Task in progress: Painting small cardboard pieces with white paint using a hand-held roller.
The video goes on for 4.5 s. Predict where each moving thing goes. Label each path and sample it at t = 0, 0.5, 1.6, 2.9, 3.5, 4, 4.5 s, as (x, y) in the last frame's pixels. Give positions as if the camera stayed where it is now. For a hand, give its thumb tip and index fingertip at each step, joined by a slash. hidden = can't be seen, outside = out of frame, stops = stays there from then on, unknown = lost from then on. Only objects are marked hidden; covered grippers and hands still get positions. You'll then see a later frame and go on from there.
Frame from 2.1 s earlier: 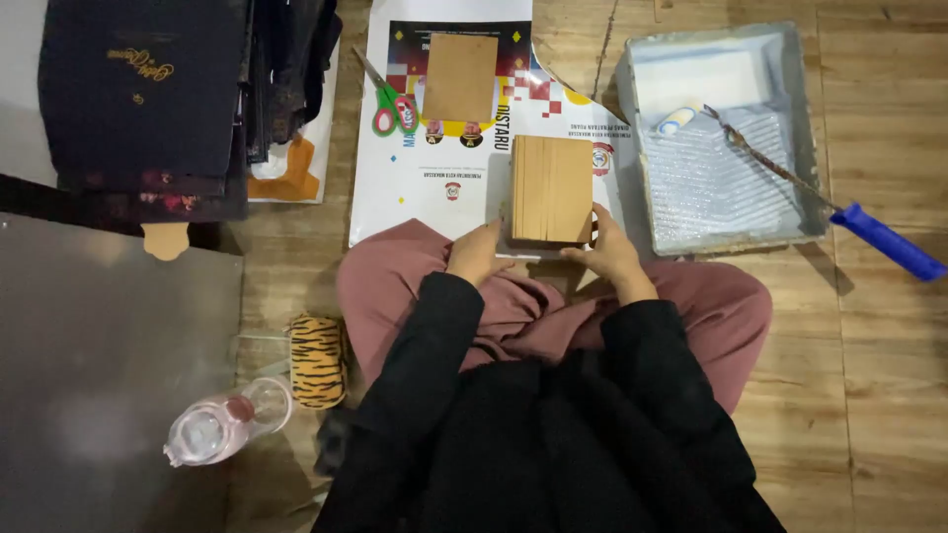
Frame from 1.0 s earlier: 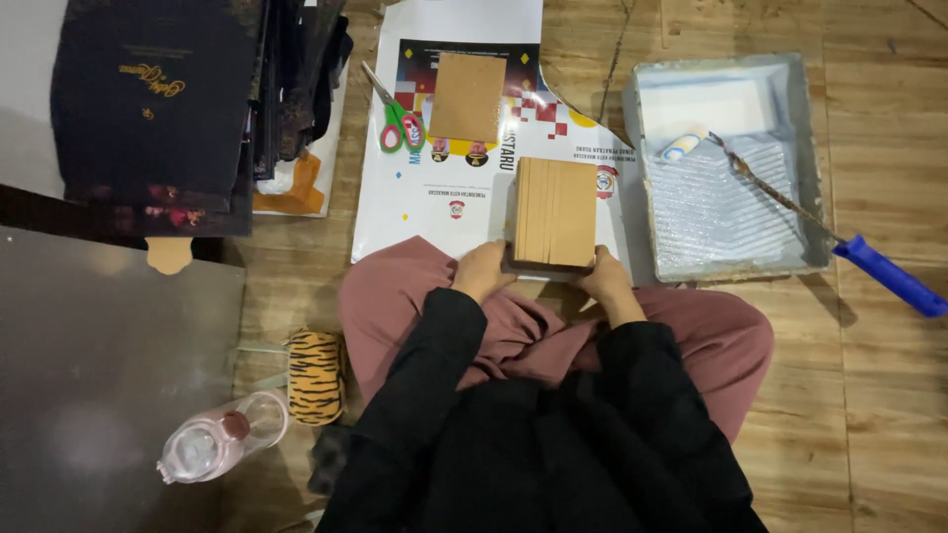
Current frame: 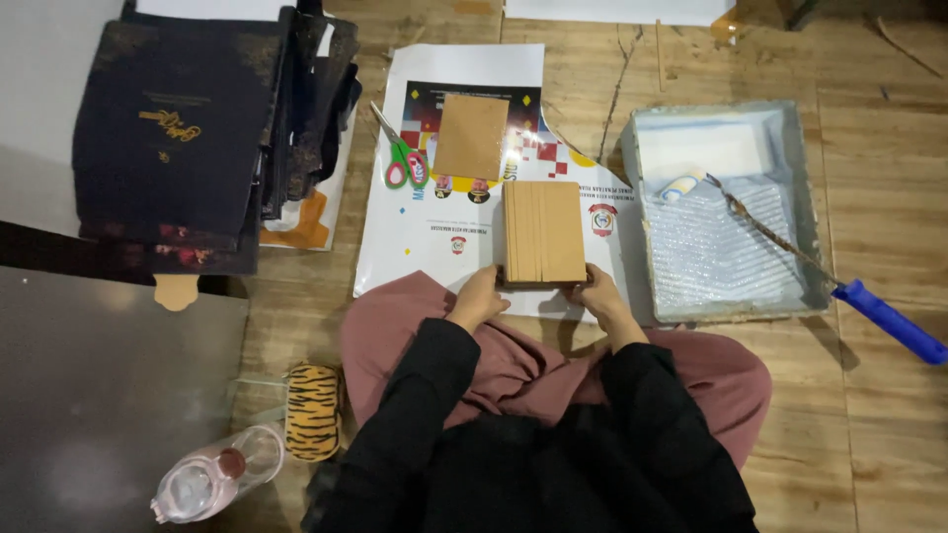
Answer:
left hand: (510, 307)/(497, 278) (515, 305)/(500, 274) (465, 260)/(434, 223) (491, 266)/(486, 254) (499, 266)/(501, 262) stops
right hand: (572, 298)/(575, 266) (569, 293)/(570, 263) (618, 273)/(639, 225) (586, 271)/(591, 268) (576, 270)/(585, 267) (581, 266)/(593, 259) (588, 272)/(588, 260)

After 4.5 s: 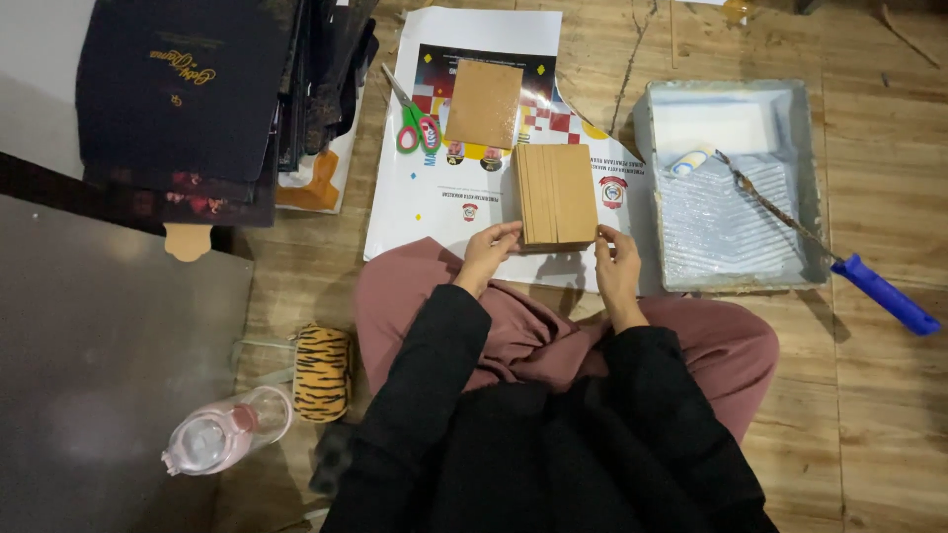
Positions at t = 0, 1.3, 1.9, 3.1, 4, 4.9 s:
thin fanned stack of cardboard pieces: (557, 194) (464, 174) (435, 205) stops
green and pink scissors: (412, 117) (412, 117) (412, 117) outside outside outside
left hand: (513, 238)/(521, 226) (418, 211)/(416, 201) (381, 219)/(382, 219) (455, 13)/(411, 1) (461, 210)/(461, 194) (583, 284)/(593, 272)
right hand: (602, 241)/(602, 229) (506, 222)/(509, 208) (474, 236)/(473, 231) (542, 261)/(534, 253) (803, 282)/(856, 256) (850, 291)/(872, 283)

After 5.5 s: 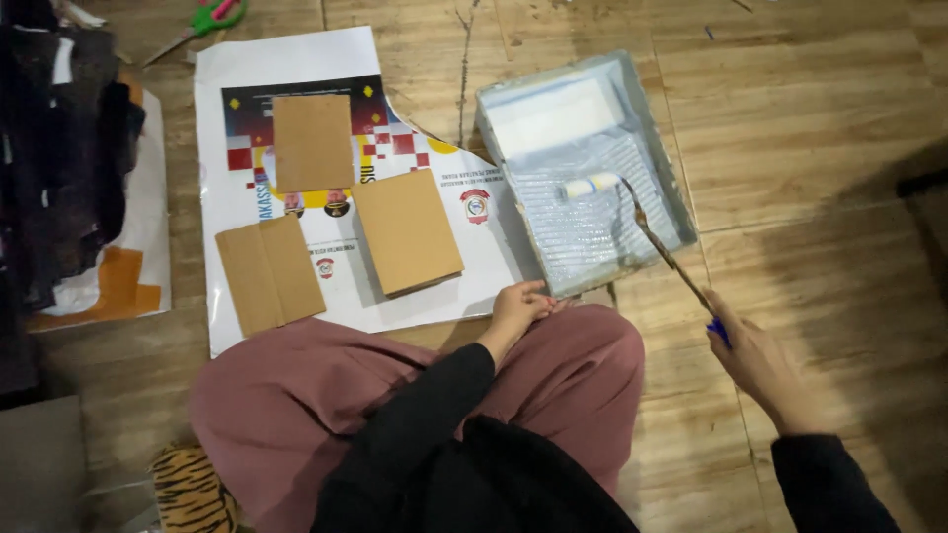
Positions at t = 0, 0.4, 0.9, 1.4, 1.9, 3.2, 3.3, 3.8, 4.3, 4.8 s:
paint roller with blue handle: (690, 284) (677, 229) (660, 229) (706, 312) (543, 377) (493, 324) (484, 299) (535, 379) (498, 342) (465, 297)
left hand: (545, 304)/(542, 285) (526, 310)/(520, 286) (501, 325)/(507, 311) (472, 337)/(484, 325) (373, 291)/(369, 287) (377, 298)/(377, 297) (375, 297)/(375, 296) (374, 299)/(375, 300) (382, 292)/(384, 297) (379, 295)/(383, 296)
right hand: (712, 338)/(712, 291) (687, 278)/(682, 242) (676, 285)/(667, 241) (739, 385)/(729, 331) (597, 492)/(572, 392) (518, 402)/(505, 335) (507, 370)/(497, 304) (574, 457)/(550, 399) (546, 417)/(512, 360) (494, 357)/(472, 306)

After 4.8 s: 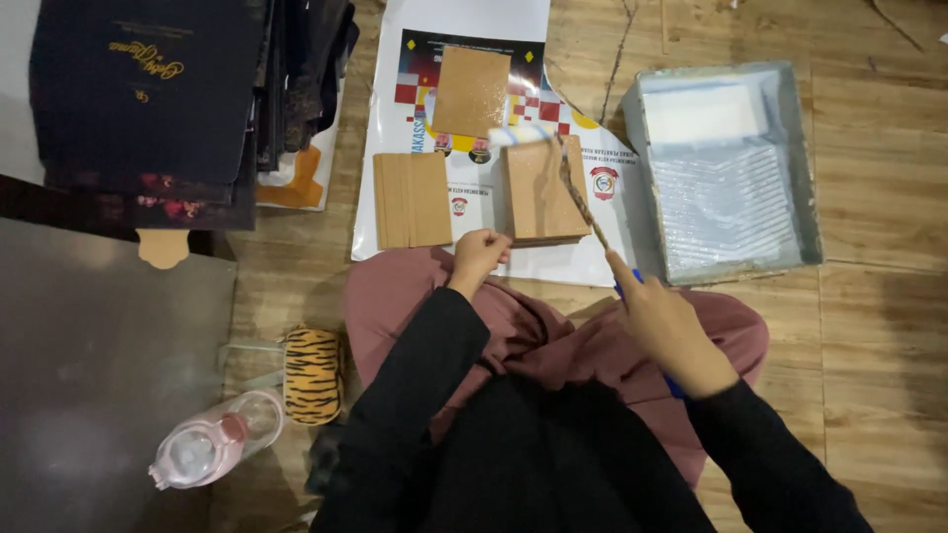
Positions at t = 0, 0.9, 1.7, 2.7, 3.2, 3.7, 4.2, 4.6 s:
paint roller with blue handle: (606, 246) (647, 350) (636, 258) (676, 346) (700, 209) (752, 284) (742, 278) (742, 278)
left hand: (506, 241)/(507, 243) (431, 212)/(451, 205) (453, 206)/(457, 207) (460, 217)/(467, 210) (469, 218)/(478, 211) (494, 223)/(500, 212) (505, 226)/(507, 213) (513, 232)/(512, 215)
right hand: (626, 302)/(612, 255) (675, 446)/(664, 375) (656, 326)/(647, 275) (708, 441)/(698, 372) (711, 269)/(730, 203) (748, 332)/(765, 299) (712, 241)/(707, 226) (592, 231)/(589, 224)

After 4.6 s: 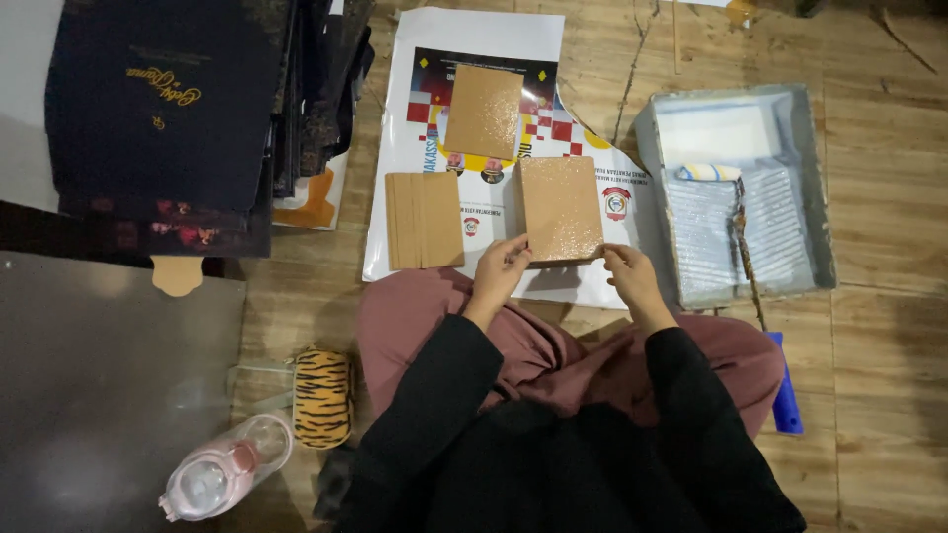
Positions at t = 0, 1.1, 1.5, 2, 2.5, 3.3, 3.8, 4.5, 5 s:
brown cardboard piece: (561, 209) (566, 212) (559, 209) (561, 208) (566, 214) (562, 214) (567, 209) outside (650, 26)
left hand: (528, 256)/(527, 238) (533, 261)/(525, 241) (527, 256)/(525, 241) (519, 254)/(521, 241) (520, 250)/(525, 240) (518, 247)/(523, 239) (511, 239)/(521, 234) (493, 232)/(501, 223) (514, 247)/(514, 238)
right hand: (608, 255)/(604, 248) (599, 249)/(601, 252) (609, 261)/(606, 253) (612, 260)/(606, 256) (609, 269)/(605, 262) (604, 268)/(602, 260) (606, 269)/(605, 257) (735, 99)/(731, 100) (617, 263)/(614, 247)

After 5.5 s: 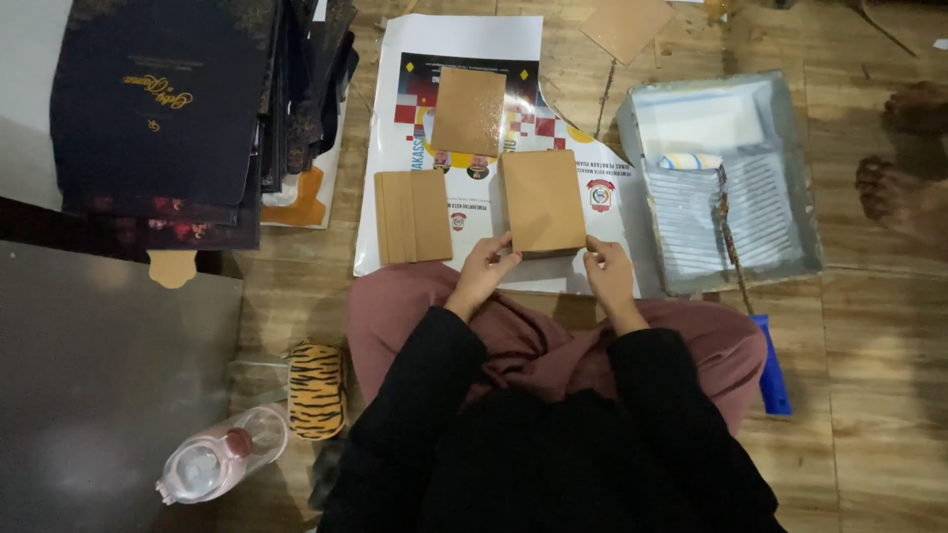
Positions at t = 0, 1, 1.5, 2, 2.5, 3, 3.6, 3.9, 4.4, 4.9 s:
brown cardboard piece: (468, 111) (468, 111) (468, 111) (468, 111) (468, 111) (474, 111) (499, 87) outside outside outside
left hand: (519, 254)/(509, 236) (509, 249)/(508, 236) (509, 248)/(508, 240) (520, 269)/(503, 231) (478, 175)/(470, 164) (448, 155)/(430, 139) (451, 133)/(454, 124) (449, 160)/(454, 140) (457, 227)/(453, 211) (467, 240)/(467, 225)
right hand: (589, 256)/(591, 240) (588, 243)/(589, 239) (591, 241)/(591, 238) (590, 250)/(594, 242) (610, 216)/(606, 208) (507, 138)/(512, 146) (537, 116)/(539, 115) (598, 39)/(598, 37) (674, 116)/(670, 113) (759, 247)/(771, 239)

